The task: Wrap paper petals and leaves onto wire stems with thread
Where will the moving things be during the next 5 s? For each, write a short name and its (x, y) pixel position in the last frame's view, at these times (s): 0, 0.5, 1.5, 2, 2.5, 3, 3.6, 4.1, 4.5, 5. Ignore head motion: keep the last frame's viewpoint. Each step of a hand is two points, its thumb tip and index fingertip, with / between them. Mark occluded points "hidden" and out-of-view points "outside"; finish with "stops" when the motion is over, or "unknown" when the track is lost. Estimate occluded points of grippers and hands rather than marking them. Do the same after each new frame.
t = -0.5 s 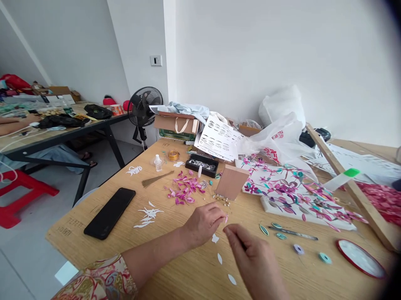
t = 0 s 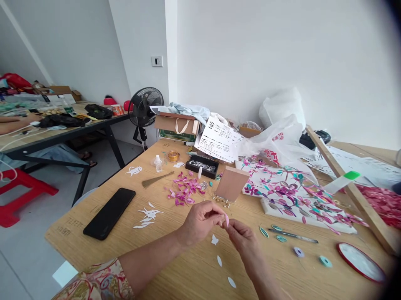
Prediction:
pink thread-wrapped petal on wire stem: (227, 220) (223, 213) (223, 213) (220, 212) (219, 212) (220, 211) (218, 211) (218, 215) stops
left hand: (223, 216)/(227, 220) (223, 211)/(222, 213) (224, 209)/(222, 212) (220, 208)/(219, 211) (219, 209)/(218, 211) (218, 208)/(219, 210) (220, 212)/(220, 212) (220, 215)/(221, 217) (219, 212)/(220, 215) (224, 215)/(221, 220)
right hand: (223, 222)/(221, 231) (220, 227)/(219, 238) (224, 215)/(220, 207) (219, 216)/(218, 219) (220, 215)/(220, 223) (219, 214)/(217, 219) (217, 211)/(218, 213) (220, 213)/(220, 220) (221, 213)/(221, 221) (224, 213)/(223, 220)

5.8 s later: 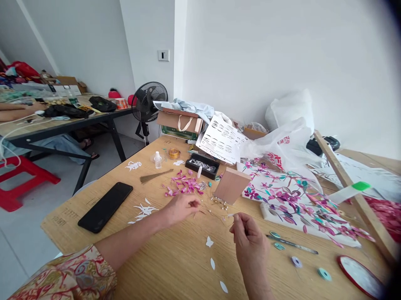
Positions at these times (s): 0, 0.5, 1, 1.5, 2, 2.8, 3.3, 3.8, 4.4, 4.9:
pink thread-wrapped petal on wire stem: (231, 216) (226, 216) (225, 215) (226, 214) (222, 205) (229, 224) (224, 227) (220, 210) (226, 229) (220, 218)
left hand: (200, 211)/(201, 211) (226, 217)/(225, 218) (225, 216)/(226, 218) (223, 212)/(223, 215) (220, 202)/(218, 205) (226, 217)/(225, 220) (224, 224)/(226, 230) (218, 207)/(219, 211) (224, 223)/(225, 225) (220, 215)/(222, 220)
right hand: (235, 216)/(231, 222) (229, 216)/(225, 222) (228, 218)/(224, 221) (224, 216)/(222, 216) (214, 219)/(212, 224) (221, 214)/(221, 224) (242, 219)/(239, 224) (215, 239)/(213, 249) (232, 212)/(231, 221) (243, 235)/(237, 239)

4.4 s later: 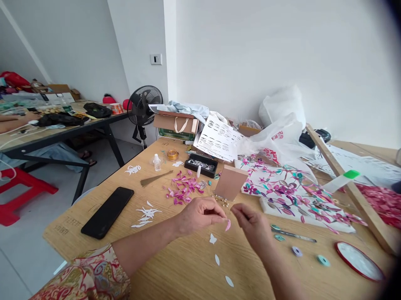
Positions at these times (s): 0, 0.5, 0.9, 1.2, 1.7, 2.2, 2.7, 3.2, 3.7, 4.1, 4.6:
pink thread-wrapped petal on wire stem: (228, 225) (222, 215) (224, 210) (220, 206) (227, 215) (225, 224) (223, 208) (233, 230) (226, 217) (229, 218) (227, 223)
left hand: (226, 219)/(227, 221) (221, 212)/(224, 217) (221, 206)/(221, 208) (218, 204)/(220, 208) (224, 211)/(224, 213) (224, 219)/(228, 224) (221, 205)/(222, 209) (230, 223)/(230, 225) (225, 214)/(229, 219) (227, 215)/(228, 217) (226, 219)/(229, 225)
right hand: (233, 208)/(233, 217) (244, 229)/(239, 233) (221, 218)/(222, 230) (224, 240)/(220, 250) (224, 212)/(223, 221) (244, 208)/(241, 213) (218, 235)/(215, 247) (233, 206)/(231, 213) (239, 225)/(234, 231) (226, 216)/(225, 225) (241, 220)/(238, 226)

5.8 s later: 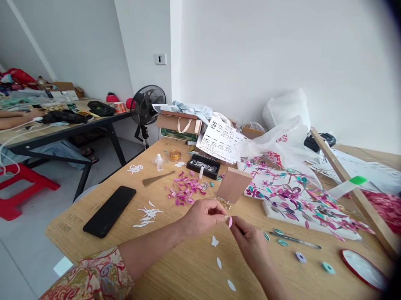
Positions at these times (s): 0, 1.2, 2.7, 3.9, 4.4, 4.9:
pink thread-wrapped petal on wire stem: (230, 222) (230, 223) (233, 204) (234, 202) (236, 205) (238, 205)
left hand: (228, 218)/(228, 220) (228, 219)/(231, 224) (235, 201)/(232, 203) (230, 201)/(233, 205) (235, 207)/(235, 209) (239, 205)/(234, 207)
right hand: (229, 221)/(228, 230) (236, 236)/(231, 240) (226, 208)/(226, 217) (235, 202)/(232, 205) (242, 207)/(236, 214) (244, 209)/(241, 207)

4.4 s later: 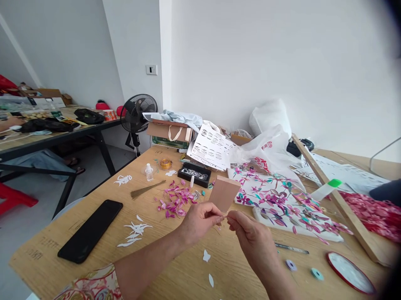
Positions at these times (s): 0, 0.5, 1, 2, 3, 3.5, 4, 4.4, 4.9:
pink thread-wrapped petal on wire stem: (225, 216) (227, 216) (224, 211) (218, 210) (220, 212) (217, 213) (213, 209) (216, 219) (225, 248)
left hand: (224, 218)/(224, 220) (228, 216)/(223, 219) (222, 212)/(219, 215) (215, 210)/(213, 213) (216, 212)/(214, 214) (212, 212)/(211, 215) (210, 210)/(209, 213) (214, 217)/(213, 221) (221, 240)/(224, 245)
right hand: (230, 218)/(226, 225) (232, 221)/(230, 218) (223, 225)/(222, 214) unknown

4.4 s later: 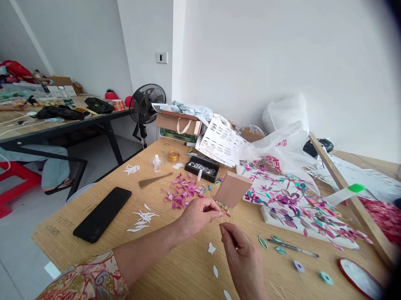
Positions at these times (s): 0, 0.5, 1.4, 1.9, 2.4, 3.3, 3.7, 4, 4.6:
pink thread-wrapped petal on wire stem: (226, 214) (235, 244) (241, 256) (233, 226) (234, 214) (235, 219) (241, 243) (239, 219) (244, 238)
left hand: (223, 213)/(222, 216) (230, 235)/(234, 241) (235, 247)/(234, 250) (231, 226)/(232, 231) (230, 214)/(228, 216) (230, 216)/(230, 218) (237, 237)/(239, 243) (234, 215)/(231, 217) (237, 230)/(236, 231)
right hand: (223, 229)/(219, 230) (236, 226)/(235, 236) (247, 217)/(244, 223) (238, 253)/(231, 257) (226, 235)/(223, 242) (227, 245)/(223, 254) (251, 222)/(247, 228) (230, 226)/(227, 235) (245, 217)/(241, 225)

